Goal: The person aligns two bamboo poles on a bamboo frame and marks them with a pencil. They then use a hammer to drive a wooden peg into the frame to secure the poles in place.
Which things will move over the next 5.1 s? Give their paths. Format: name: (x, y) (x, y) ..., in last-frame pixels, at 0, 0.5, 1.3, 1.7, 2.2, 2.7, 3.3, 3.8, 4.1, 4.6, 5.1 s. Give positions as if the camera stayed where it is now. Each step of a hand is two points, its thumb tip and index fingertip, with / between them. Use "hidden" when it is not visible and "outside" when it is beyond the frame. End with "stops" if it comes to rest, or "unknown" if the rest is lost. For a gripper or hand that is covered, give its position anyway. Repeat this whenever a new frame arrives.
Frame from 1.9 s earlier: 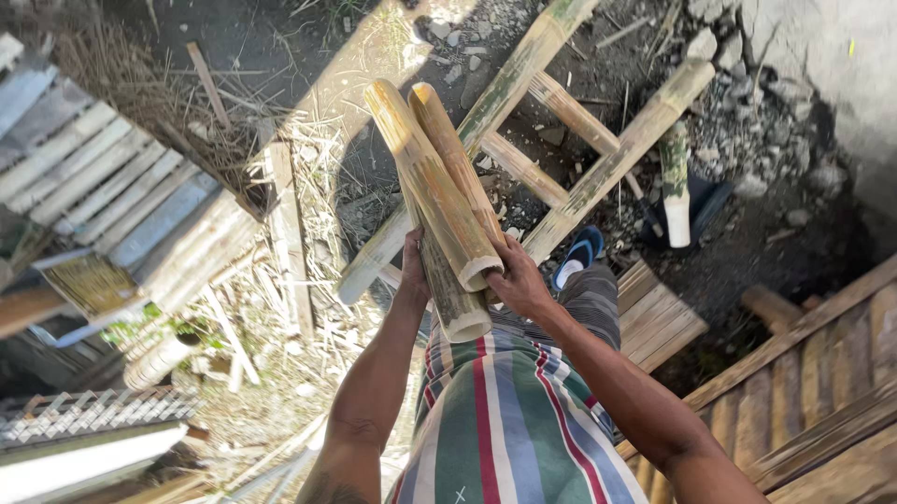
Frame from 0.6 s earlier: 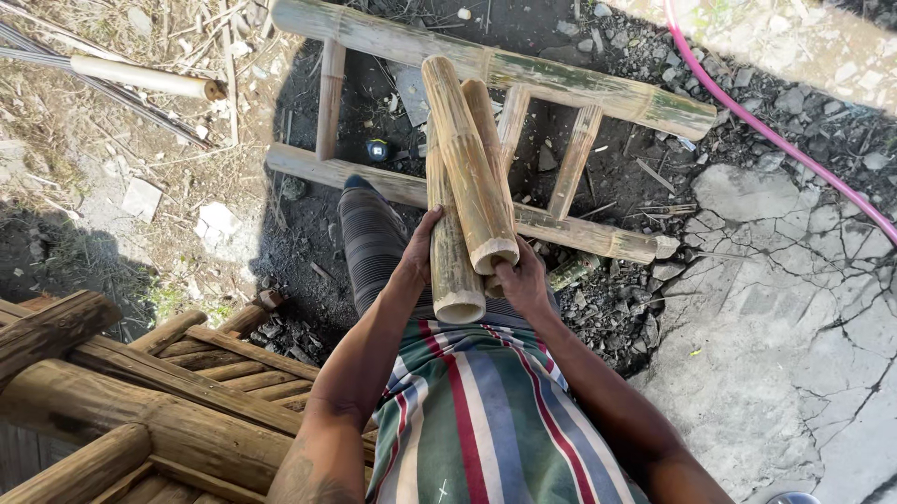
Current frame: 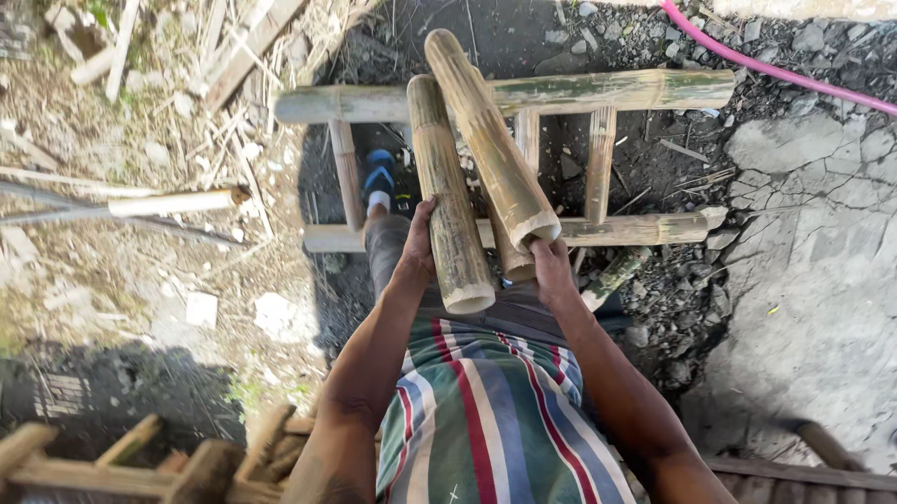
green-streaked short bamboo pole: (448, 196) (353, 104) (456, 12) (463, 70) stops
thick yellowish short bamboo pole: (491, 137) (511, 82) outside (492, 54) (413, 70) (389, 89) (358, 78) (359, 73) (361, 75) (355, 71) (394, 51)
orange-brown short bamboo pole: (510, 241) (459, 130) outside (479, 28) (426, 66) (431, 84) (401, 83) (420, 86) (412, 83) (427, 75) (528, 74)
yellow pencil: hidden hidden (448, 85) (457, 92) (413, 123) (370, 153) (343, 134) (344, 125) (349, 123) (343, 124) (377, 119)
left hand: (431, 198)/(464, 199) (344, 116)/(388, 129) (465, 17)/(463, 21) (442, 42)/(470, 47) (406, 73)/(426, 80) (379, 95)/(399, 105) (360, 83)/(353, 69) (366, 77)/(349, 55) (357, 67)/(358, 59) (350, 68)/(360, 66) (389, 65)/(401, 63)
right hand: (533, 240)/(526, 226) (520, 184)/(521, 174) (525, 43)/(538, 34) (505, 76)/(504, 65) (455, 118)/(480, 84) (473, 109)/(475, 101) (445, 118)/(450, 100) (457, 123)/(468, 107) (449, 119)/(461, 102) (464, 106)/(488, 82) (555, 98)/(576, 76)

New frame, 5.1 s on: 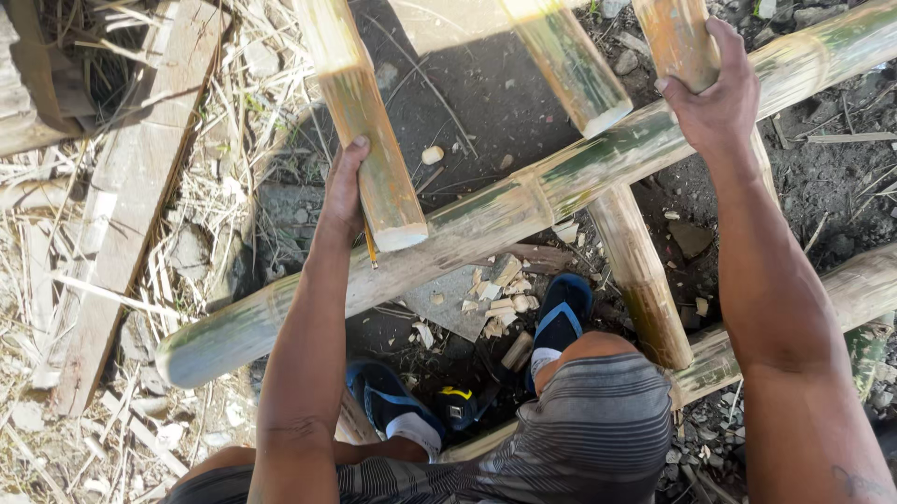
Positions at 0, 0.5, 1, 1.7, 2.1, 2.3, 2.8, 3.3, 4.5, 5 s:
thick yellowish short bamboo pole: (359, 115) (381, 125) (358, 146) (332, 158) (354, 194) (342, 199) (361, 244) (391, 317) (343, 234) (335, 222)
orange-brown short bamboo pole: (677, 39) (643, 44) stops
yellow pencil: (370, 241) (390, 240) (403, 241) (496, 135) (404, 127) (360, 123) (386, 185) (411, 247) hidden hidden
left hand: (360, 140)/(373, 132) (389, 139)/(386, 132) (312, 142)/(355, 111) (343, 167)/(333, 145) (309, 249)/(302, 189) (368, 301)/(257, 244) (447, 334)/(409, 347) (421, 438)/(416, 421) (346, 317)/(250, 239) (349, 318)/(272, 240)
right hand: (670, 81)/(717, 23) (520, 159)/(516, 135) (437, 199)/(423, 193) (545, 151)/(551, 138) (338, 149)/(350, 158) (358, 151)/(353, 155) (406, 235)/(374, 209) (404, 243)/(374, 218) (402, 259)/(400, 241) (405, 236)/(390, 210)

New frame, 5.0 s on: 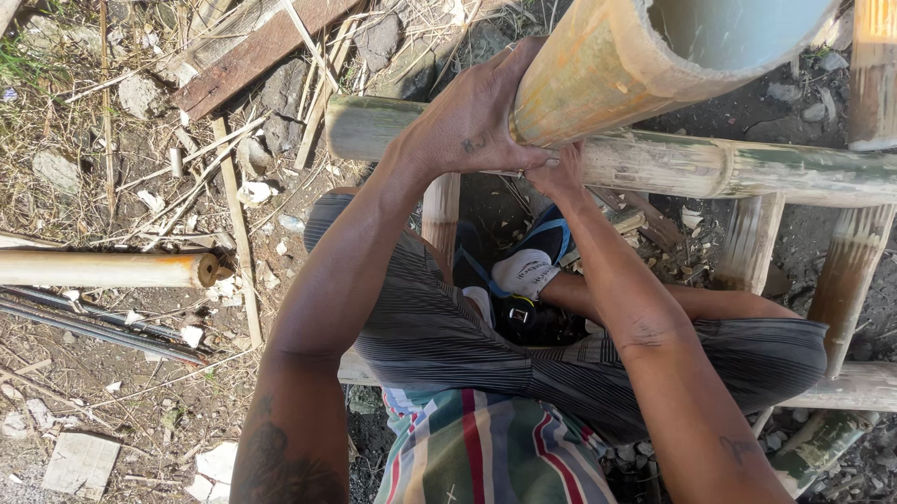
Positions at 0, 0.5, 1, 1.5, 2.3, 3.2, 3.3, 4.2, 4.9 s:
thick yellowish short bamboo pole: (645, 63) (647, 61) (632, 61) (626, 75) (606, 99) (611, 107) (603, 117) (583, 101) (604, 67)
yellow pencil: hidden hidden hidden (552, 178) (471, 200) (501, 207) (490, 206) hidden hidden
left hand: (553, 162)/(558, 48) (553, 161)/(565, 42) (543, 151)/(553, 39) (545, 158)/(550, 44) (542, 174)/(544, 44) (539, 182)/(535, 53) (536, 189)/(537, 49) (529, 172)/(535, 61) (523, 151)/(520, 35)
right hand: (521, 157)/(523, 127) (526, 167)/(529, 130) (526, 161)/(523, 129) (542, 178)/(549, 155) (468, 192)/(476, 191) (495, 199)/(499, 191) (485, 200)/(490, 187) (540, 157)/(546, 136) (541, 123)/(548, 104)

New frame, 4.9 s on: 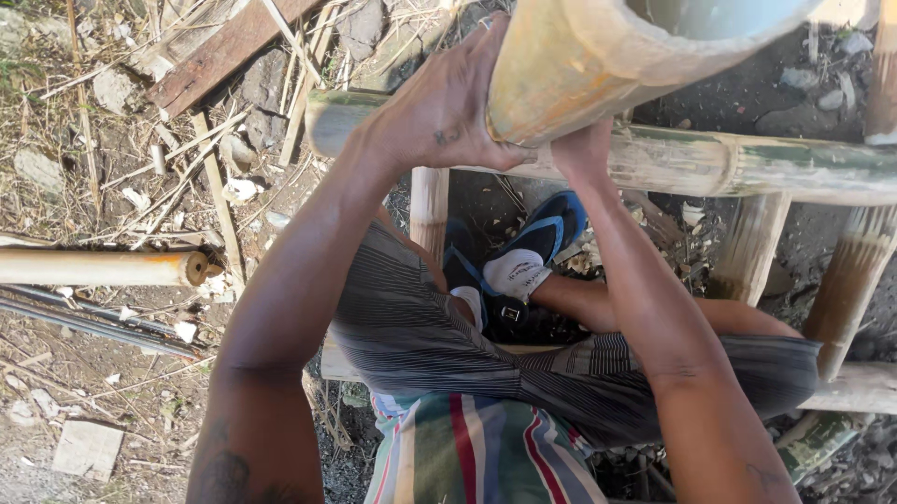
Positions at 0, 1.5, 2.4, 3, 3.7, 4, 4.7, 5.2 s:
thick yellowish short bamboo pole: (617, 59) (611, 15) (514, 51) (551, 1) (529, 9) stops
yellow pencil: hidden (538, 103) (610, 68) (585, 72) (585, 72) (585, 72) (585, 72) hidden
wooden-handled chisel: hidden hidden hidden hidden (601, 318) (601, 318) (609, 299) (727, 328)
left hand: (524, 153)/(523, 26) (516, 115)/(538, 45) (522, 23)/(495, 9) (519, 61)/(486, 3) (515, 107)/(490, 103) (527, 115)/(510, 103) (585, 229)/(595, 217) (671, 322)/(681, 300)
right hand: (549, 113)/(557, 92) (532, 98)/(528, 110) (604, 73)/(601, 81) (605, 91)/(616, 61) (632, 399)/(623, 395) (624, 372)/(620, 369) (565, 295)/(602, 296) (710, 340)/(721, 335)

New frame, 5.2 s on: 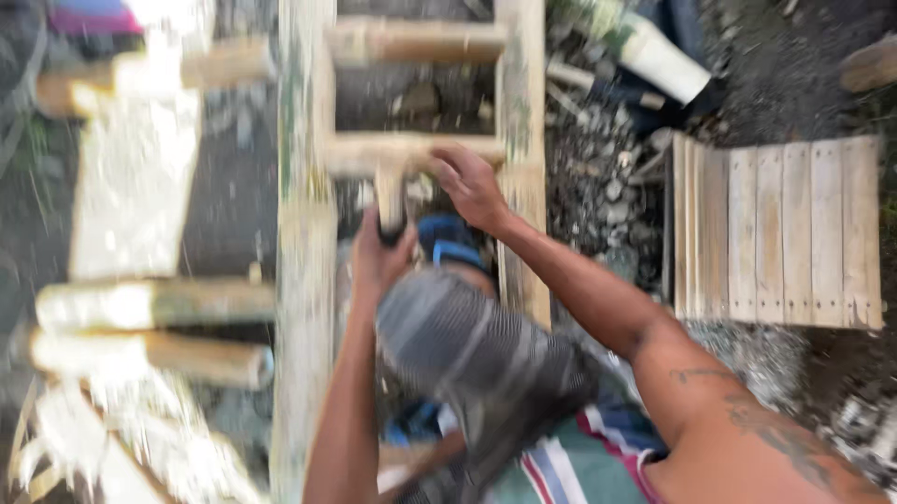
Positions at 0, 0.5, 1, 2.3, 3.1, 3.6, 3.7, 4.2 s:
wooden-handled chisel: (390, 203) (407, 225) (418, 221) (116, 503) outside outside outside outside
claw hammer with wrapped handle: (603, 84) (608, 143) (576, 156) outside outside outside outside outside
left hand: (414, 222)/(393, 207) (419, 253)/(403, 237) (435, 248)/(424, 235) outside outside outside outside outside
right hand: (438, 165)/(435, 147) (574, 150)/(586, 122) (579, 178)/(591, 170) (181, 419)/(204, 423) (220, 452)/(234, 438) (239, 491)/(220, 480) (244, 474)/(229, 461) (234, 456)/(236, 443)

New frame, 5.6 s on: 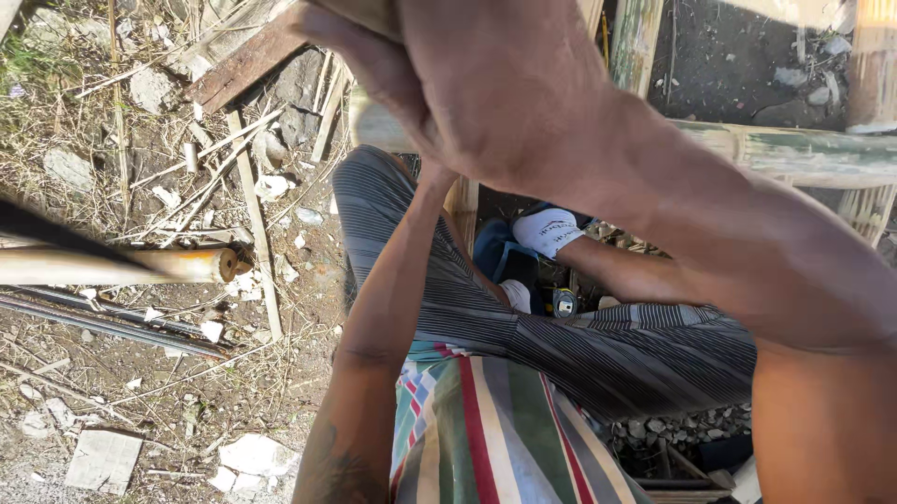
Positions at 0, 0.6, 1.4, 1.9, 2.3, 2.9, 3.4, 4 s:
wooden-handled chisel: hidden (447, 101) (428, 129) (436, 123) (444, 118) (579, 30) (609, 88) (627, 122)
claw hammer with wrapped handle: hidden hidden (474, 117) (515, 132) (540, 141) (642, 193) (832, 261) (738, 193)
left hand: (479, 111)/(472, 93) (464, 94)/(459, 84) (452, 109)/(463, 95) (465, 105)/(463, 92) (451, 97)/(451, 93) (601, 48)/(587, 11) (615, 116)/(619, 60) (616, 146)/(636, 106)

